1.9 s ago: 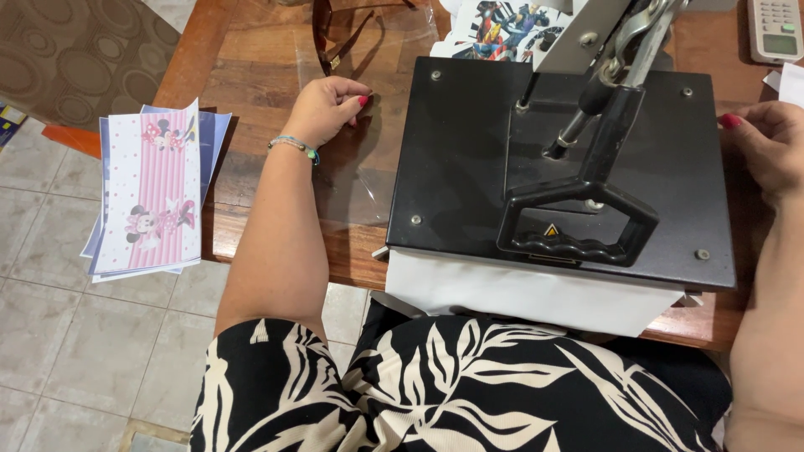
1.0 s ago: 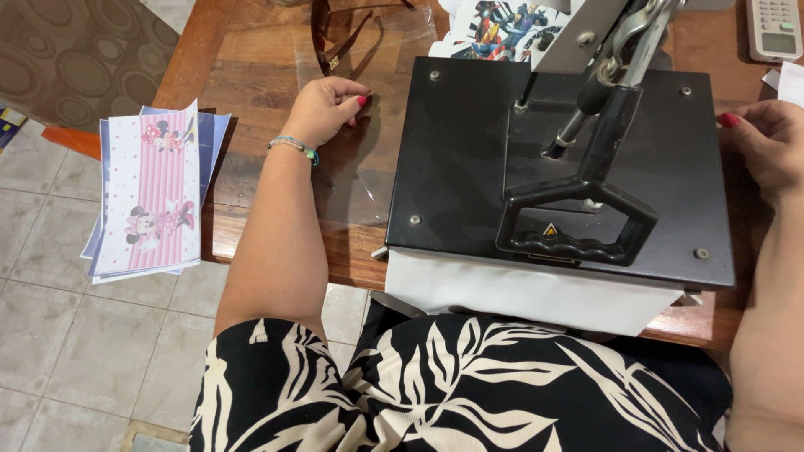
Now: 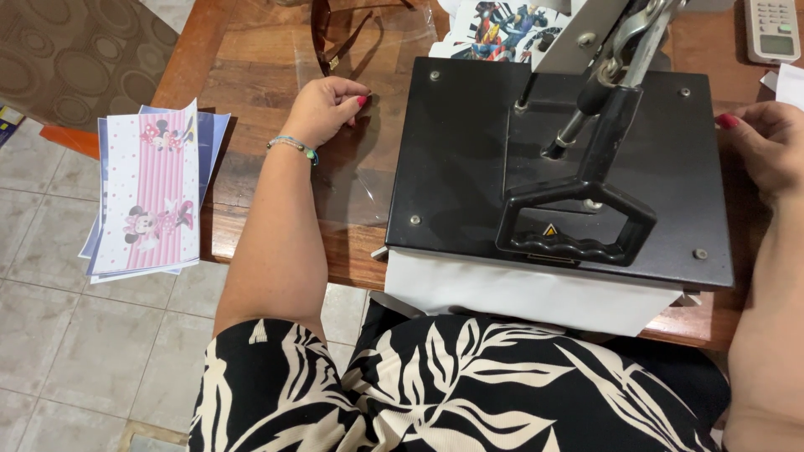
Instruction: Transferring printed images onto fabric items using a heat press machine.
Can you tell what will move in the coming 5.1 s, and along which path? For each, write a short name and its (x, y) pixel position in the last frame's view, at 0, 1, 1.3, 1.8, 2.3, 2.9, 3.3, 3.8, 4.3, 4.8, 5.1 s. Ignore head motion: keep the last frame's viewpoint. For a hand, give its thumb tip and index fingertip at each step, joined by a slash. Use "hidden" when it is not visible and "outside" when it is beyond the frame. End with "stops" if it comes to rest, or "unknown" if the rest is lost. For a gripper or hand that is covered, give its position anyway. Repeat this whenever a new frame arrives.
right hand: (720, 114)/(724, 118) (723, 114)/(727, 119) (722, 114)/(725, 119) (783, 97)/(766, 102) (528, 260)/(538, 231) (490, 256)/(531, 240) (487, 253)/(537, 251) (488, 250)/(537, 250) (489, 248)/(536, 249) (491, 249)/(536, 249) (481, 280)/(538, 248)

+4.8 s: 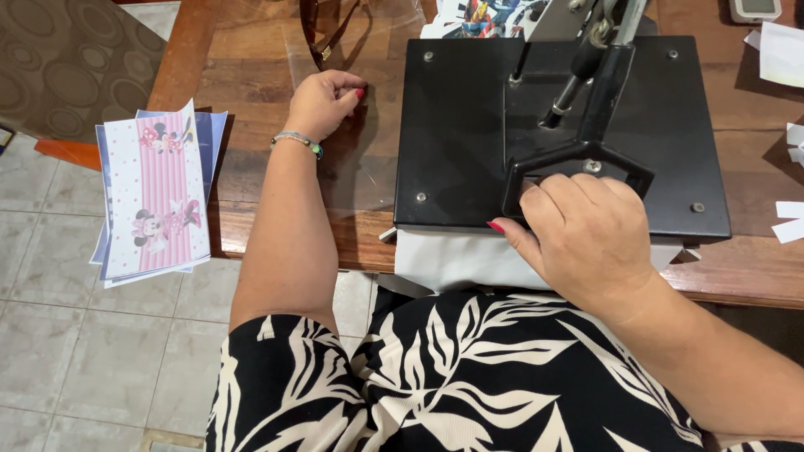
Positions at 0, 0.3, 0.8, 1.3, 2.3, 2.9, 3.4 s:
left hand: (355, 93)/(363, 87) (355, 93)/(363, 87) (356, 93)/(363, 87) (356, 94)/(364, 87) (356, 94)/(364, 87) (355, 93)/(364, 86) (354, 115)/(365, 122)
right hand: (494, 217)/(537, 212) (487, 245)/(539, 211) (488, 244)/(541, 212) (487, 243)/(541, 213) (489, 242)/(540, 211) (489, 239)/(541, 210) (488, 235)/(537, 206)

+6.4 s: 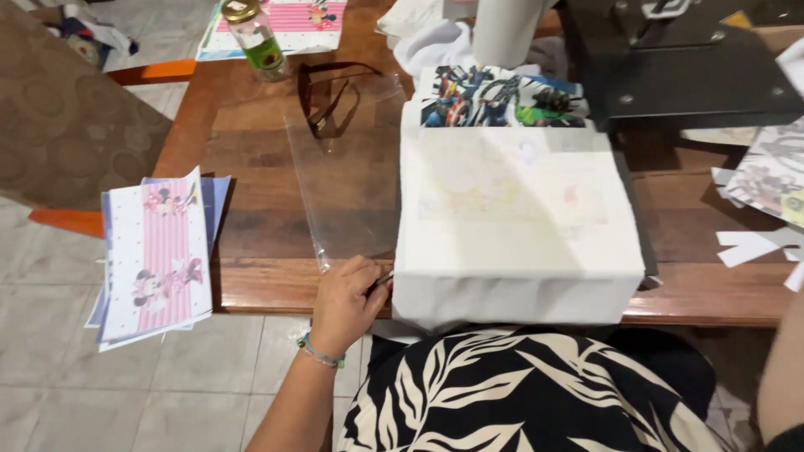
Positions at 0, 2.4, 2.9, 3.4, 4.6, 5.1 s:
white fabric with cartoon prints: (515, 226) (515, 226) (515, 226) (517, 215) (527, 197) (529, 201)
left hand: (390, 282)/(384, 279) (262, 262)/(230, 234) (246, 275)/(222, 257) (407, 321)/(389, 321) (422, 206)/(408, 211) (454, 135)/(448, 100)

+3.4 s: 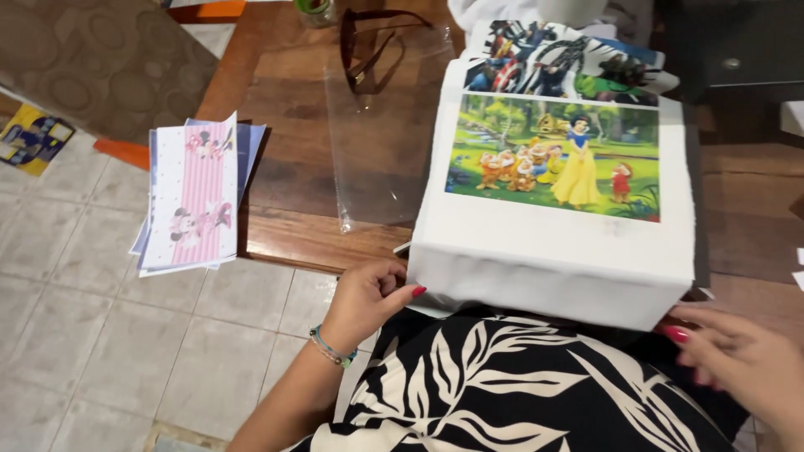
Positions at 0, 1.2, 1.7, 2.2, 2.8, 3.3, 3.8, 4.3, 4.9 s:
white fabric with cartoon prints: (555, 195) (569, 176) (570, 181) (573, 165) (566, 183) (558, 184) (561, 183) (554, 175) (564, 178)
left hand: (420, 289)/(402, 287) (449, 173)/(434, 177) (495, 98)/(495, 57) (507, 45)/outside (476, 42)/(463, 20) (467, 72)/(453, 85) (472, 78)/(461, 83) (467, 77)/(460, 79) (424, 125)/(413, 100)
right hand: (689, 335)/(678, 312) (694, 188)/(711, 184) (677, 183)/(681, 154) (690, 169)/(678, 141) (717, 142)/(714, 127) (698, 99)/(695, 89) (707, 89)/(702, 76) (692, 91)/(682, 76) (761, 204)/(751, 182)

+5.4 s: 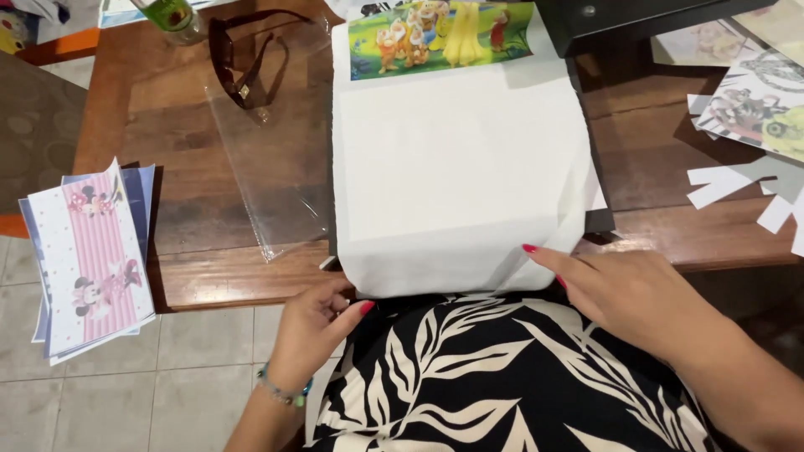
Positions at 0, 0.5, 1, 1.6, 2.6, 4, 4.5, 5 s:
white fabric with cartoon prints: (465, 157) (458, 160) (463, 159) (474, 159) (479, 157) (490, 139) stops
pink striped Minnie Mouse sheet: (88, 261) (88, 261) (88, 261) (88, 261) (88, 261) (88, 261) (67, 261) (1, 210)
left hand: (367, 303)/(360, 287) (356, 288)/(346, 307) (354, 291)/(337, 311) (357, 297)/(344, 312) (342, 69)/(330, 79) (295, 117)/(273, 101) (147, 245)/(109, 244) (20, 246)/(37, 237)
right hand: (575, 280)/(539, 252) (552, 283)/(561, 258) (601, 258)/(614, 242) (602, 252)/(619, 247) (632, 170)/(635, 166) (591, 161)/(592, 151) unknown

